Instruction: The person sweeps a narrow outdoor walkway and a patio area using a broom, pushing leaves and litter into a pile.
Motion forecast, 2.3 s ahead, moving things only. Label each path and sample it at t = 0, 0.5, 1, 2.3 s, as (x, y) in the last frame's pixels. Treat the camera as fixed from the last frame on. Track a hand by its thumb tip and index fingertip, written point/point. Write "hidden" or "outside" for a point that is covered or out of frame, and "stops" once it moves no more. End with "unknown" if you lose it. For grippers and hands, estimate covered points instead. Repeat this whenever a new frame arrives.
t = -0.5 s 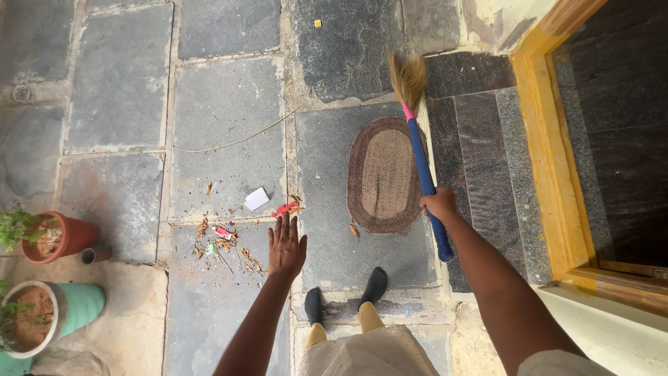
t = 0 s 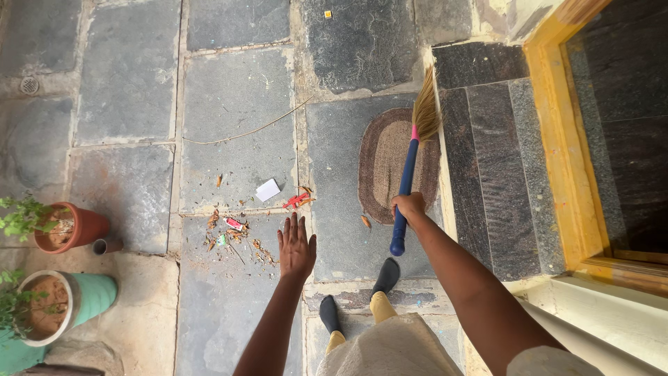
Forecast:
grass broom with blue handle: (410, 162) (351, 187) (380, 232) (330, 315)
left hand: (313, 235)/(300, 217) (286, 250)/(273, 231) (270, 279)/(257, 259) (266, 355)/(252, 332)
right hand: (394, 202)/(396, 203) (381, 244)/(381, 235) (374, 265)/(376, 267) (355, 364)/(357, 357)

